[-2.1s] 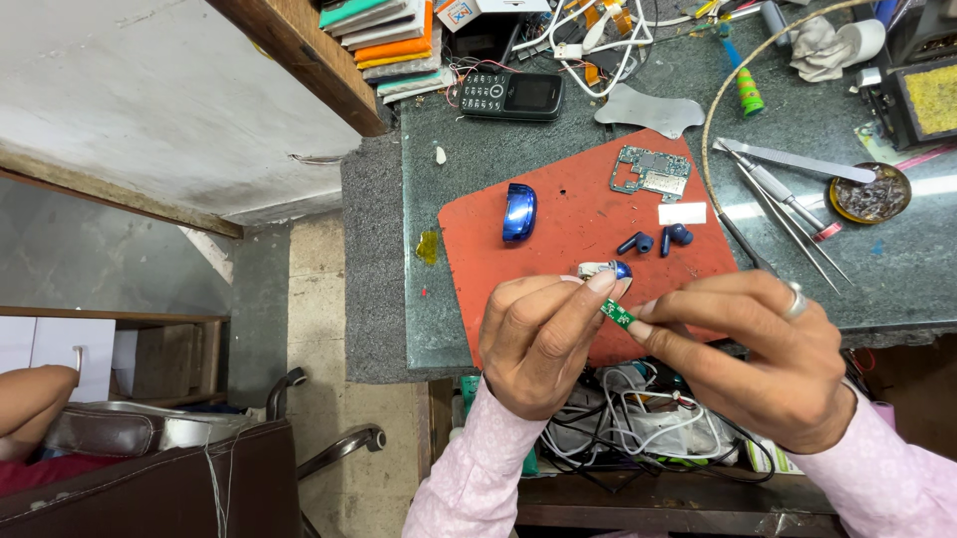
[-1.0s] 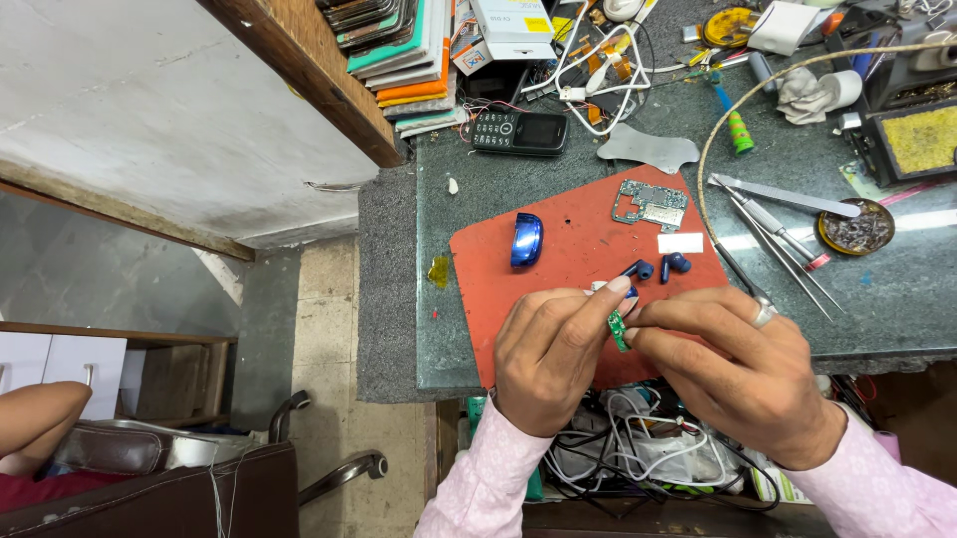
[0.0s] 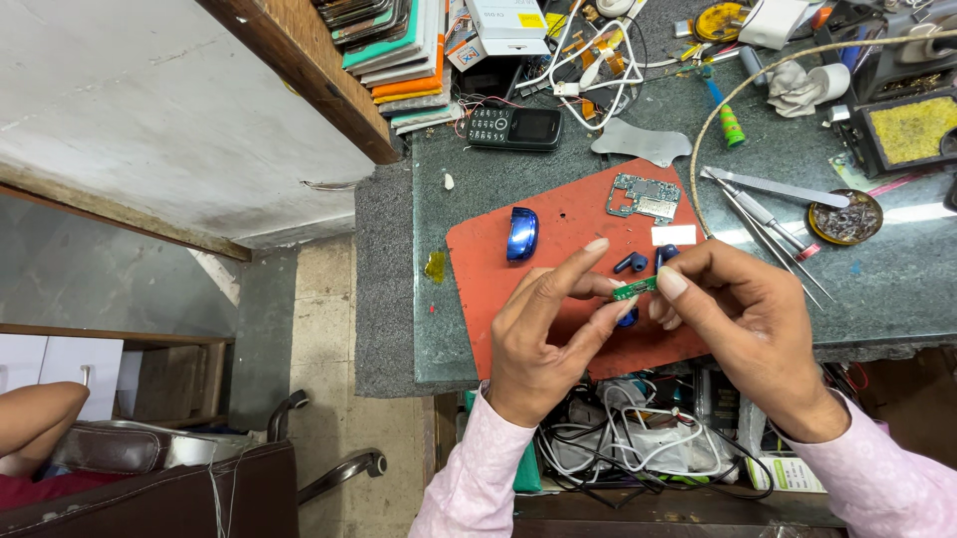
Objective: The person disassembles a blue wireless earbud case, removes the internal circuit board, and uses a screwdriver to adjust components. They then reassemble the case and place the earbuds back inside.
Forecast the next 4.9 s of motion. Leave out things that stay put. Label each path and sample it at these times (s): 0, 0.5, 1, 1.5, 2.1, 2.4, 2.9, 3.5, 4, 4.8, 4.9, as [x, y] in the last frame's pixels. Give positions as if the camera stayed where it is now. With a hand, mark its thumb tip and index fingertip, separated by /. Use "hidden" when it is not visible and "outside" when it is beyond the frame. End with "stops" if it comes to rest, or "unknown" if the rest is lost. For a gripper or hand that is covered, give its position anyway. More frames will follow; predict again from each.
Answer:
blue earbud case body with battery: [625, 308] [641, 318] [637, 315] [644, 324] [644, 326] [645, 326] [646, 327] [644, 303] [619, 288] [609, 277] [611, 278]
small green circuit board: [636, 288] [646, 293] [640, 286] [644, 288] [645, 290] [646, 290] [647, 290] [667, 281] [683, 269] [666, 259] [663, 261]
left hand: [623, 309]/[598, 243] [621, 311]/[612, 255] [619, 305]/[607, 247] [633, 315]/[636, 261] [634, 316]/[637, 263] [636, 318]/[640, 264] [638, 320]/[640, 264] [667, 348]/[648, 251] [636, 316]/[616, 248] [617, 304]/[609, 245] [616, 305]/[609, 239]
right hand: [670, 287]/[661, 289] [676, 276]/[663, 293] [658, 292]/[650, 293] [656, 293]/[657, 301] [655, 292]/[660, 299] [657, 294]/[664, 300] [657, 292]/[663, 299] [690, 282]/[676, 283] [704, 263]/[676, 263] [676, 282]/[676, 236] [678, 283]/[680, 243]

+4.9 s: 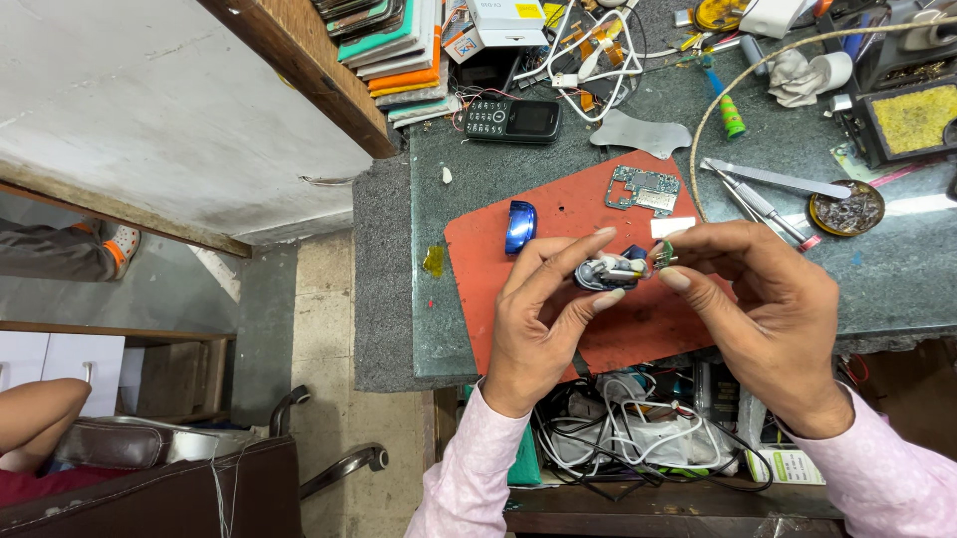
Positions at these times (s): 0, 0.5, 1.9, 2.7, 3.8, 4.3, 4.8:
small green circuit board: [662, 254] [651, 261] [659, 274] [686, 275] [654, 305] [645, 320] [650, 314]
small white putty piece: [636, 265] hidden [638, 277] [639, 279] [636, 275] [638, 290] [644, 291]
left hand: [614, 299]/[607, 233] [616, 302]/[609, 232] [611, 296]/[607, 231] [613, 301]/[620, 251] [602, 296]/[596, 240] stops
right hand: [677, 276]/[679, 236] [669, 275]/[662, 249] [675, 287]/[678, 243] [658, 287]/[650, 256] [673, 288]/[644, 256] [654, 313]/[643, 279] [659, 304]/[662, 276]

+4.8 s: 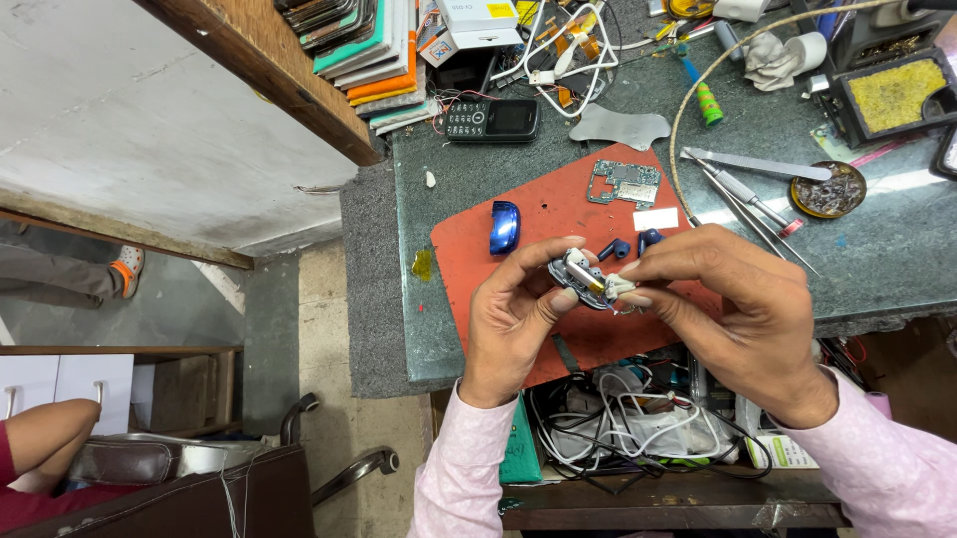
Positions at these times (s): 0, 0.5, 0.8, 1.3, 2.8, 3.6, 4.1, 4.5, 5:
blue earbud case body with battery: [583, 278] [578, 274] [581, 274] [564, 304] [603, 277] [601, 281] [593, 282] [552, 248] [531, 245]
small green circuit board: [630, 308] [630, 292] [633, 282] [622, 332] [622, 311] [622, 311] [621, 323] [601, 275] [572, 268]
small white putty piece: [618, 285] [636, 262] [652, 238] [455, 171] [443, 169] stops
small white putty piece: [577, 257] [575, 254] [582, 256] [588, 270] [623, 260] [617, 258] [627, 245] [610, 176] [439, 149]
left hand: [575, 296]/[575, 243] [572, 294]/[568, 240] [573, 300]/[571, 250] [543, 326]/[560, 272] [583, 278]/[601, 227] [591, 286]/[602, 233] [576, 281]/[595, 245] [530, 250]/[537, 209] [510, 260]/[525, 217]
right hand: [636, 297]/[636, 270] [650, 273]/[651, 248] [662, 241]/[660, 225] [456, 173]/[439, 169] [634, 272]/[622, 245] [628, 261]/[618, 247] [641, 246]/[626, 232] [607, 183]/[601, 161] [435, 154]/[416, 142]

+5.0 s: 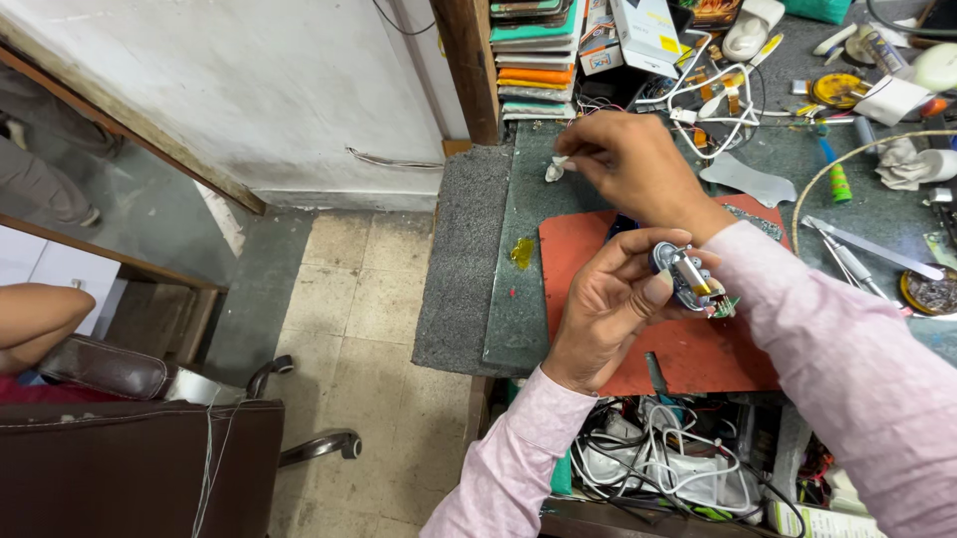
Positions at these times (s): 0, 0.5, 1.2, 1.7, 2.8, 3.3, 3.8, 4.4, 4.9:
blue earbud case body with battery: [683, 275] [684, 276] [708, 288] [712, 293] [726, 308] stops
small green circuit board: [724, 308] [725, 305] [741, 302] [762, 304] [772, 319] [778, 317] [772, 317] stops
left hand: [663, 284]/[679, 248] [666, 284]/[678, 248] [699, 306]/[695, 261] [704, 309]/[706, 261] [720, 322]/[722, 275] [721, 331]/[722, 282] [722, 338]/[722, 290] stops
right hand: [577, 164]/[563, 147] [674, 163]/[664, 149] [761, 314]/[746, 275] [786, 318]/[787, 282] [794, 326]/[798, 295] [794, 331]/[802, 308] stops

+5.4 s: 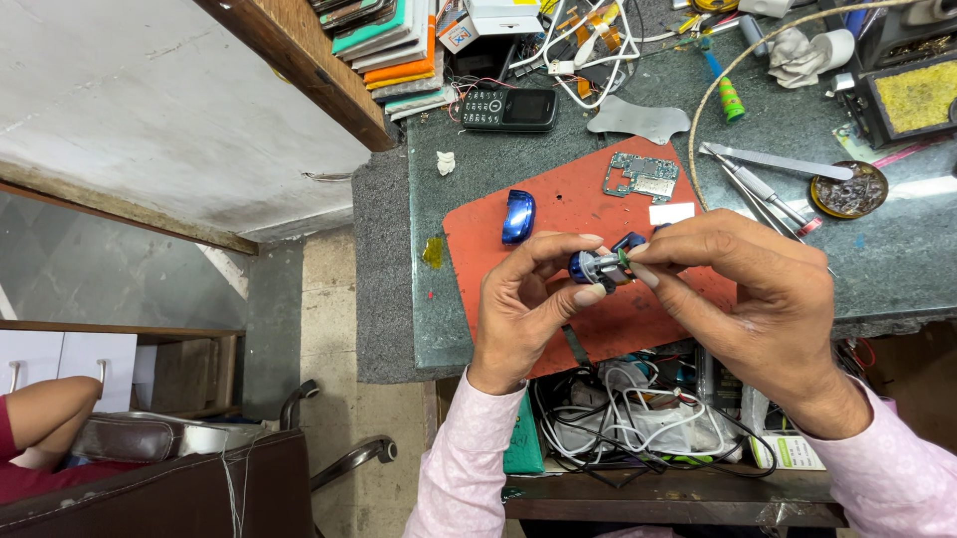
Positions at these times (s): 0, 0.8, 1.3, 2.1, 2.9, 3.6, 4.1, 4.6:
blue earbud case body with battery: [598, 267] [596, 267] [602, 275] [605, 274] [579, 261] [587, 257] [592, 282] [593, 299]
small green circuit board: [624, 259] [620, 258] [628, 267] [624, 266] [588, 265] [569, 257] [595, 268] [602, 293]
silver screwdriver with red cap: [767, 193] [767, 193] [767, 193] [767, 193] [767, 193] [758, 193] [773, 180] [679, 187]
left hand: [597, 296]/[589, 247] [596, 296]/[589, 247] [607, 304]/[597, 252] [600, 297]/[597, 229] [590, 277]/[581, 220] [551, 262]/[586, 217] [579, 273]/[584, 254] [591, 300]/[592, 281]
right hand: [649, 276]/[646, 254] [648, 278]/[641, 253] [653, 271]/[645, 255] [658, 276]/[653, 250] [655, 269]/[638, 248] [744, 204]/[761, 180] [749, 178]/[750, 163] [670, 200]/[679, 187]

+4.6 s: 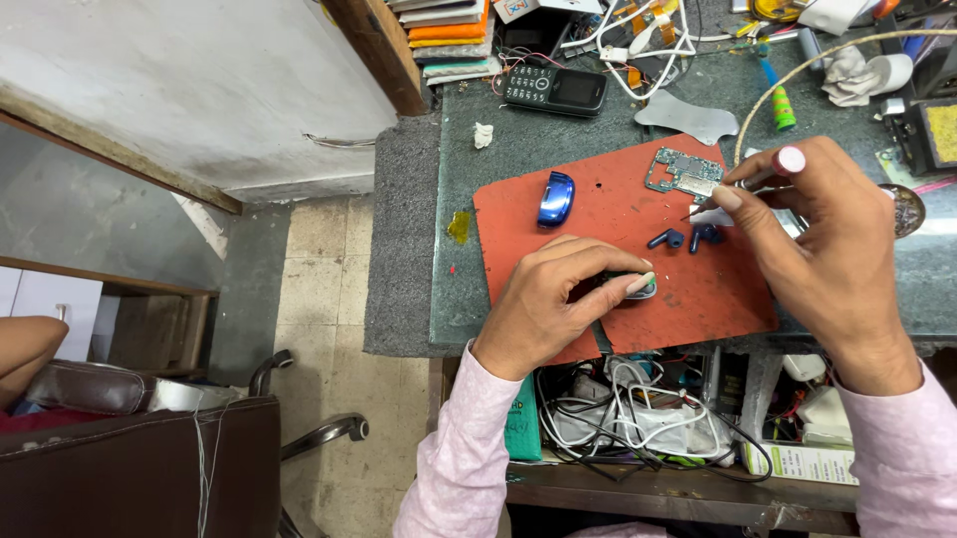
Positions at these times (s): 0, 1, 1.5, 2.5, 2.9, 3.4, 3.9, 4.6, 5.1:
silver screwdriver with red cap: [743, 181] [715, 179] [768, 230] [751, 244] [753, 243] [753, 243] [750, 244] [747, 254] [729, 255]
right hand: [730, 194]/[742, 181] [701, 186]/[746, 132] [748, 239]/[834, 177] [727, 258]/[796, 198] [731, 257]/[802, 196] [731, 258]/[800, 199] [730, 258]/[798, 199] [722, 265]/[799, 202] [705, 270]/[768, 205]

